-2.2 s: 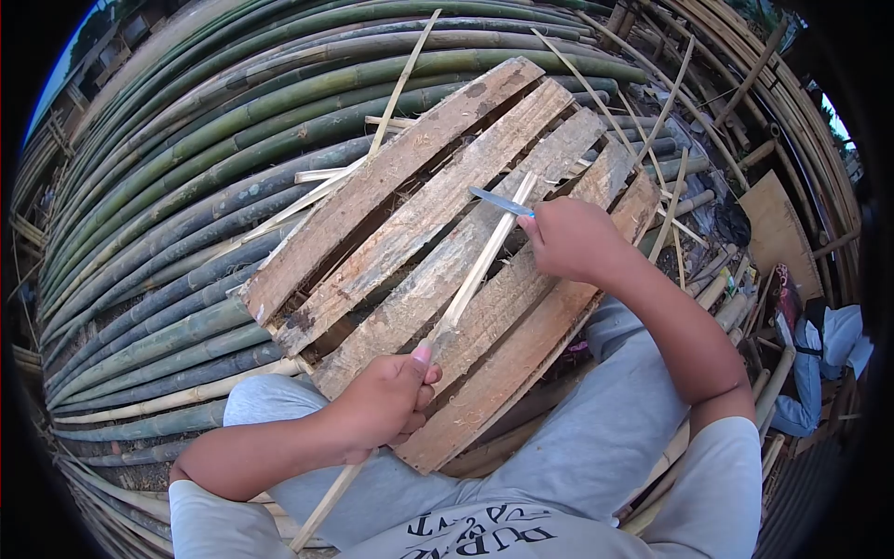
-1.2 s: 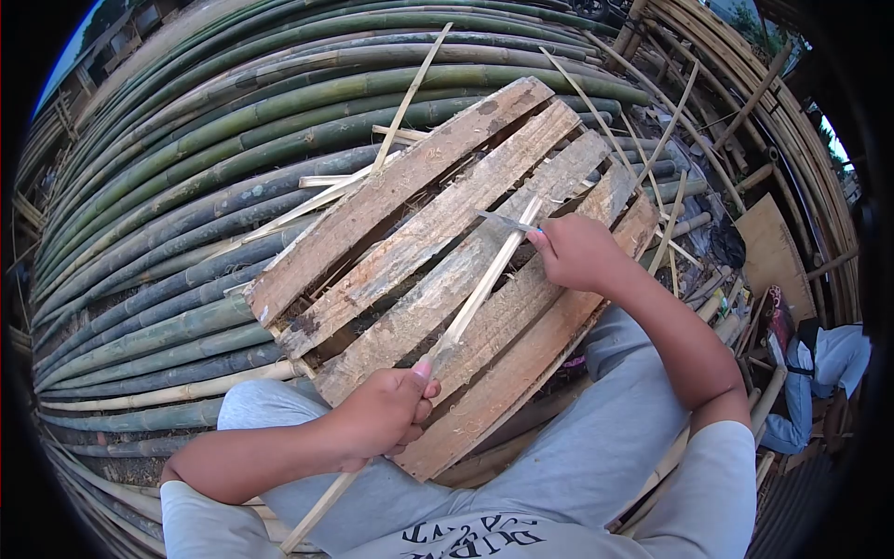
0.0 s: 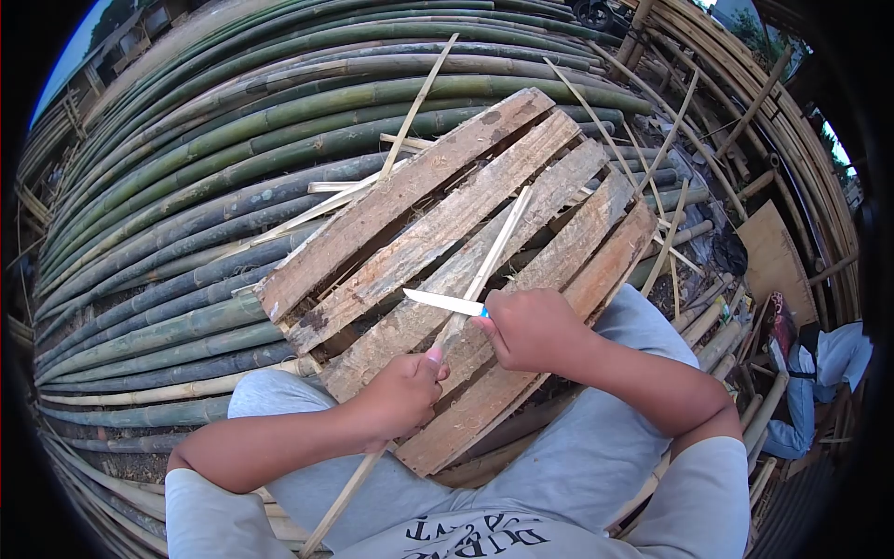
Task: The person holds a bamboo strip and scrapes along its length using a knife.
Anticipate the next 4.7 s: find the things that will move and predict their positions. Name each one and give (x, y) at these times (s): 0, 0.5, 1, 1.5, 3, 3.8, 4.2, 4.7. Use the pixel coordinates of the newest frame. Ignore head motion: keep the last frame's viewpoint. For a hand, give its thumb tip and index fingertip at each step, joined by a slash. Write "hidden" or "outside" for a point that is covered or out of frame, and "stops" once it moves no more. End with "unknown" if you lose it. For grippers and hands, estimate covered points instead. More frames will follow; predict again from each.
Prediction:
pale bamboo strip: (446, 335) (442, 339) (436, 346) (443, 342) (434, 364) (433, 359) (434, 354) (438, 337)
knife with blue handle: (469, 307) (510, 233) (480, 269) (512, 229) (486, 286) (477, 301) (478, 297) (483, 273)
left hand: (442, 345)/(442, 381) (434, 350)/(435, 386) (429, 355)/(431, 392) (437, 351)/(440, 388) (424, 373)/(425, 410) (425, 367)/(427, 403) (426, 360)/(430, 394) (432, 347)/(436, 384)
right hand: (480, 320)/(507, 322) (513, 243)/(533, 258) (488, 279)/(513, 292) (519, 238)/(540, 252) (494, 297)/(521, 313) (491, 301)/(518, 317) (496, 289)/(522, 307) (493, 277)/(520, 288)

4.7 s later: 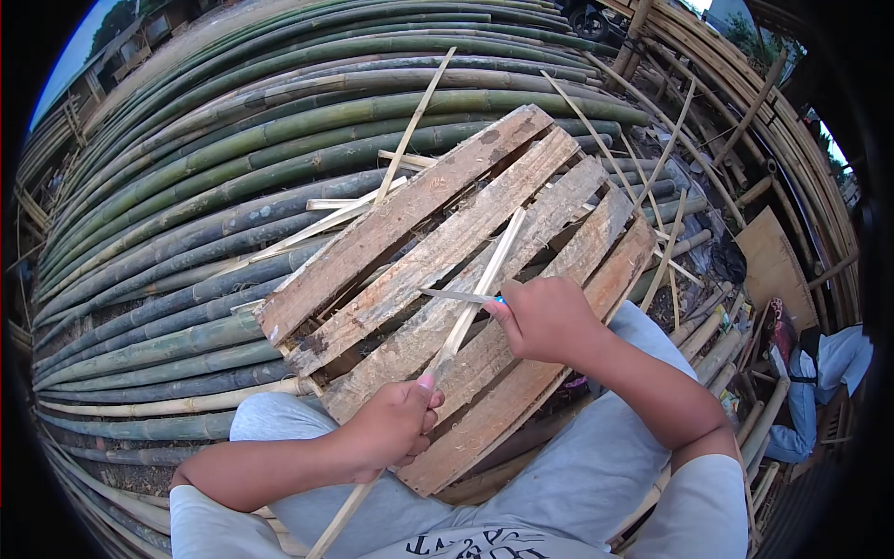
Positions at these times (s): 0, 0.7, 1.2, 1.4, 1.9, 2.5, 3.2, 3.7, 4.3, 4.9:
pale bamboo strip: (439, 365) (448, 377) (440, 382) (439, 381) (443, 375) (441, 375) (437, 384) (433, 386) stops
knife with blue handle: (483, 299) (519, 248) (491, 289) (520, 252) (478, 322) (500, 281) (528, 262) (521, 262) (528, 260) (530, 271)
left hand: (433, 375)/(438, 411) (439, 384)/(439, 418) (432, 391)/(433, 426) (430, 388)/(431, 424) (434, 385)/(438, 419) (431, 384)/(433, 421) (429, 393)/(428, 429) (426, 393)/(427, 430) stops
right hand: (494, 304)/(520, 313) (518, 260)/(541, 274) (503, 294)/(527, 307) (531, 254)/(550, 270) (495, 324)/(523, 331) (519, 274)/(541, 287) (534, 270)/(557, 284) (527, 272)/(549, 283) (534, 270)/(554, 284) (539, 281)/(561, 299)

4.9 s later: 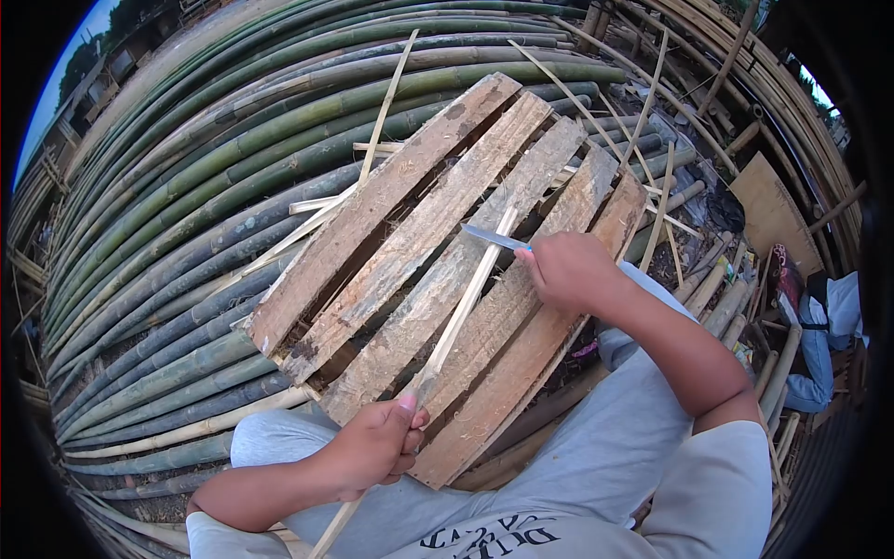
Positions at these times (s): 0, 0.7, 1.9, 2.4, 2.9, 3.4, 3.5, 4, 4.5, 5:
pale bamboo strip: (423, 384) (434, 336) (459, 340) (447, 352) (450, 347) (445, 348) (441, 344) (440, 365) (434, 372) (437, 372)
knife with blue handle: (513, 245) (500, 217) (481, 248) (483, 277) (484, 264) (480, 257) (472, 269) (501, 219) (504, 219) (495, 255)
left hand: (413, 393)/(420, 429) (427, 343)/(436, 381) (444, 363)/(452, 399) (433, 377)/(438, 414) (435, 369)/(444, 402) (435, 366)/(442, 400) (432, 366)/(439, 400) (427, 385)/(434, 422) (422, 392)/(429, 428) (424, 392)/(428, 428)
right hand: (523, 254)/(550, 270) (481, 225)/(516, 270) (504, 245)/(522, 263) (497, 280)/(521, 273) (498, 265)/(522, 264) (494, 257)/(517, 256) (491, 270)/(517, 271) (518, 223)/(540, 232) (512, 228)/(537, 240) (508, 251)/(537, 259)

